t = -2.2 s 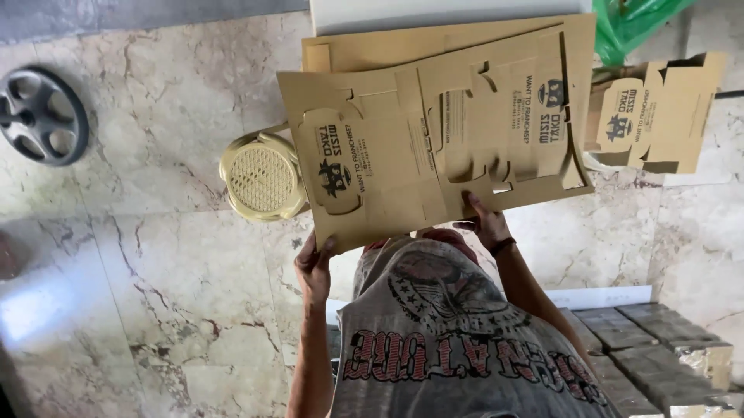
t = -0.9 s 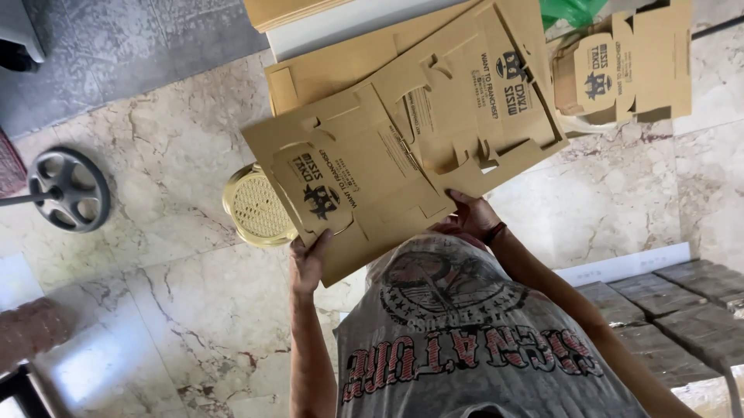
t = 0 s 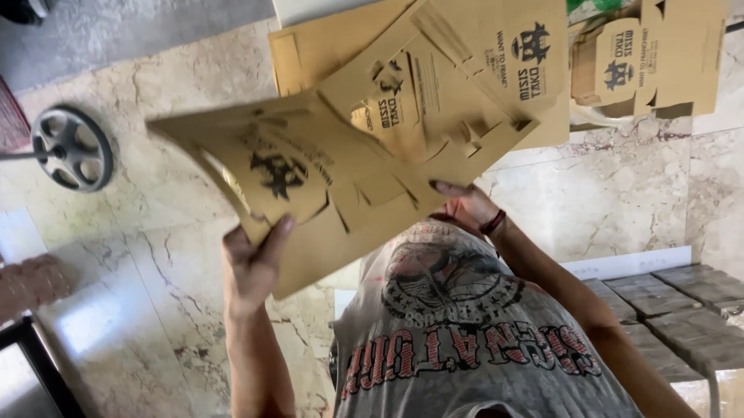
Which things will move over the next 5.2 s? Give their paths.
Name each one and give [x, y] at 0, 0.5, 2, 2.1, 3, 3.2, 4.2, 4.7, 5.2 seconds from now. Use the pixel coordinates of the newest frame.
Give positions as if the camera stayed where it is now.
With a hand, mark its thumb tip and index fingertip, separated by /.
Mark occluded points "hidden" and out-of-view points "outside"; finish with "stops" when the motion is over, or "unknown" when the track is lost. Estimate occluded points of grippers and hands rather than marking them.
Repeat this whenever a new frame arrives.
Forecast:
die-cut brown cardboard sheets with cutouts: [360, 151] [384, 123] [381, 77] [388, 84] [699, 101] outside [422, 111] [407, 102] [407, 106]
thin cardboard offcut frame: hidden [416, 188] [382, 200] [401, 194] [539, 211] [510, 219] [594, 300] [714, 226] outside
left hand: [297, 216]/[294, 236] [301, 150]/[292, 163] unknown
right hand: [432, 182]/[432, 183] [443, 151]/[428, 151] [447, 125]/[421, 122] [473, 121]/[444, 116] [502, 234]/[499, 231] [509, 251]/[505, 244] [598, 315]/[591, 307] outside/[743, 251] outside

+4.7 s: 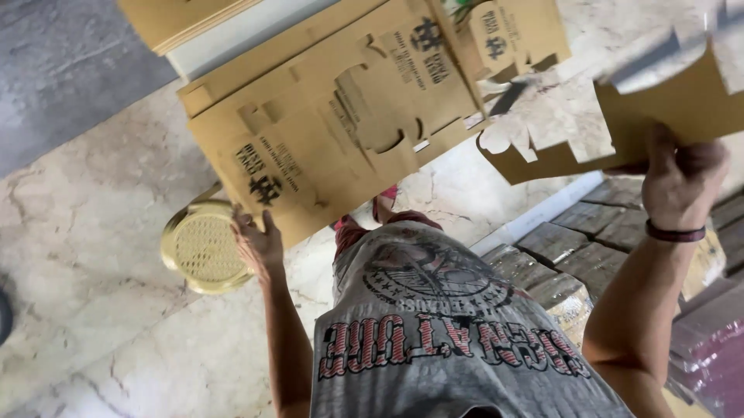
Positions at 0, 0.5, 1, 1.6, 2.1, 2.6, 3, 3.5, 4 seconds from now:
thin cardboard offcut frame: [628, 122] [708, 30] [717, 121] [479, 37] outside outside outside outside outside
left hand: [274, 210]/[248, 207] [521, 126]/[523, 144] [581, 102]/[578, 103] [280, 71]/[260, 18] outside outside [136, 32]/[121, 21] [199, 40]/outside [194, 50]/outside
right hand: [653, 124]/[654, 132] outside outside outside outside unknown

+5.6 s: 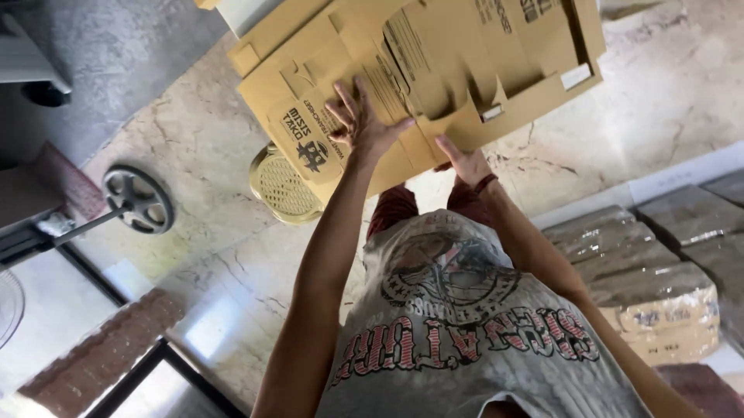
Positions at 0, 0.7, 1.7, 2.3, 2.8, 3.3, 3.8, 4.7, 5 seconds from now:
die-cut brown cardboard sheets with cutouts: [413, 75] [397, 99] [391, 99] [386, 104] [386, 104] [384, 107] [396, 91] [410, 67] [405, 68]
left hand: [416, 123]/[355, 80] [411, 141]/[370, 86] [382, 158]/[396, 113] [366, 187]/[376, 130] [353, 165]/[379, 131] [334, 149]/[369, 114] [344, 159]/[331, 123] [324, 181]/[330, 194] [323, 181]/[328, 195]
right hand: [436, 148]/[438, 135] [417, 164]/[413, 164] [394, 173]/[395, 180] [378, 180]/[373, 186] [365, 184]/[373, 204] [356, 185]/[363, 181] [369, 186]/[379, 189] [589, 28]/[598, 19] [572, 0]/outside

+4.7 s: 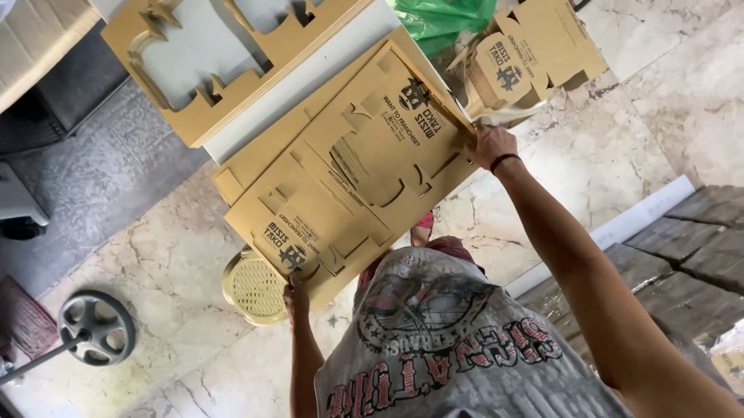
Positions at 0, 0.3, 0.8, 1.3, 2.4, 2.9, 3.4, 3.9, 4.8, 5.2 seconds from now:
die-cut brown cardboard sheets with cutouts: [355, 176] [351, 177] [348, 175] [349, 176] [330, 161] [344, 133] [304, 138] [339, 180] outside [227, 13]
left hand: [293, 274]/[300, 286] [292, 274]/[298, 287] [292, 273]/[302, 287] [296, 273]/[300, 286] [182, 247]/[194, 251] [174, 224]/[183, 220] [74, 236]/[66, 260] [137, 275]/[147, 283] [80, 84]/[72, 84] [183, 102]/[132, 89]
right hand: [472, 140]/[478, 134] [455, 125]/[460, 116] [456, 129]/[455, 126] [473, 136]/[480, 135] [458, 14]/[483, 22] outside unknown

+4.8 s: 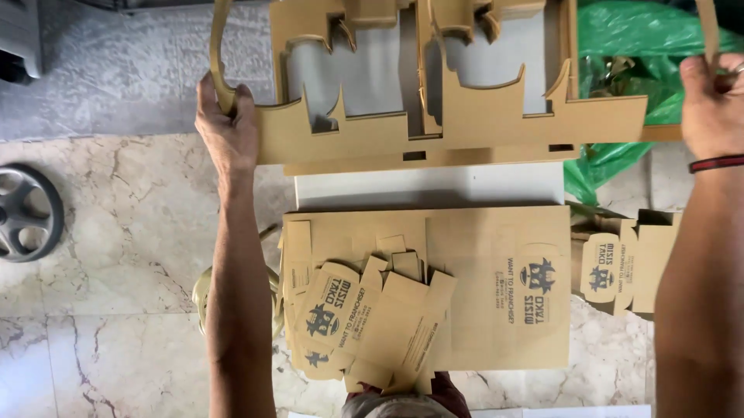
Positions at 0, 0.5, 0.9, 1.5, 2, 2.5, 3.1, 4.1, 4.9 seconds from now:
die-cut brown cardboard sheets with cutouts: [436, 87] [427, 94] [419, 86] [431, 163] stops
bunch of printed cardboard box blanks: [370, 323] [370, 323] [370, 323] [370, 323] [372, 315] [363, 321] [352, 320] [369, 311] [368, 399]
left hand: [238, 90]/[229, 84] [314, 140]/[272, 95] [325, 190]/[336, 130] [318, 298]/[280, 270] [336, 372]/[308, 343] [313, 376]/[287, 350] [307, 385]/[275, 350] [354, 317]/[345, 281] [310, 351]/[312, 307]
right hand: [692, 58]/[702, 67] [568, 141]/[602, 98] [535, 177]/[532, 136] [478, 305]/[490, 289] [415, 328]/[442, 298] [419, 302]/[427, 292] [391, 304]/[411, 286] [415, 380]/[397, 372] outside

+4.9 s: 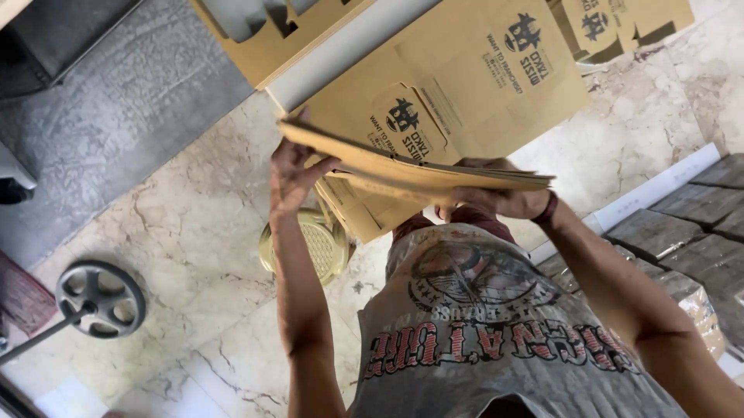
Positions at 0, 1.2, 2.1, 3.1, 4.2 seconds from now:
bunch of printed cardboard box blanks: [413, 172] [627, 8] outside outside outside
left hand: [346, 162]/[327, 130] outside outside [521, 14]/outside [430, 179]/[417, 159]
right hand: [453, 190]/[451, 185] [681, 49]/[675, 43] [600, 48]/[617, 45] [604, 58]/[609, 57] [572, 70]/[577, 66]

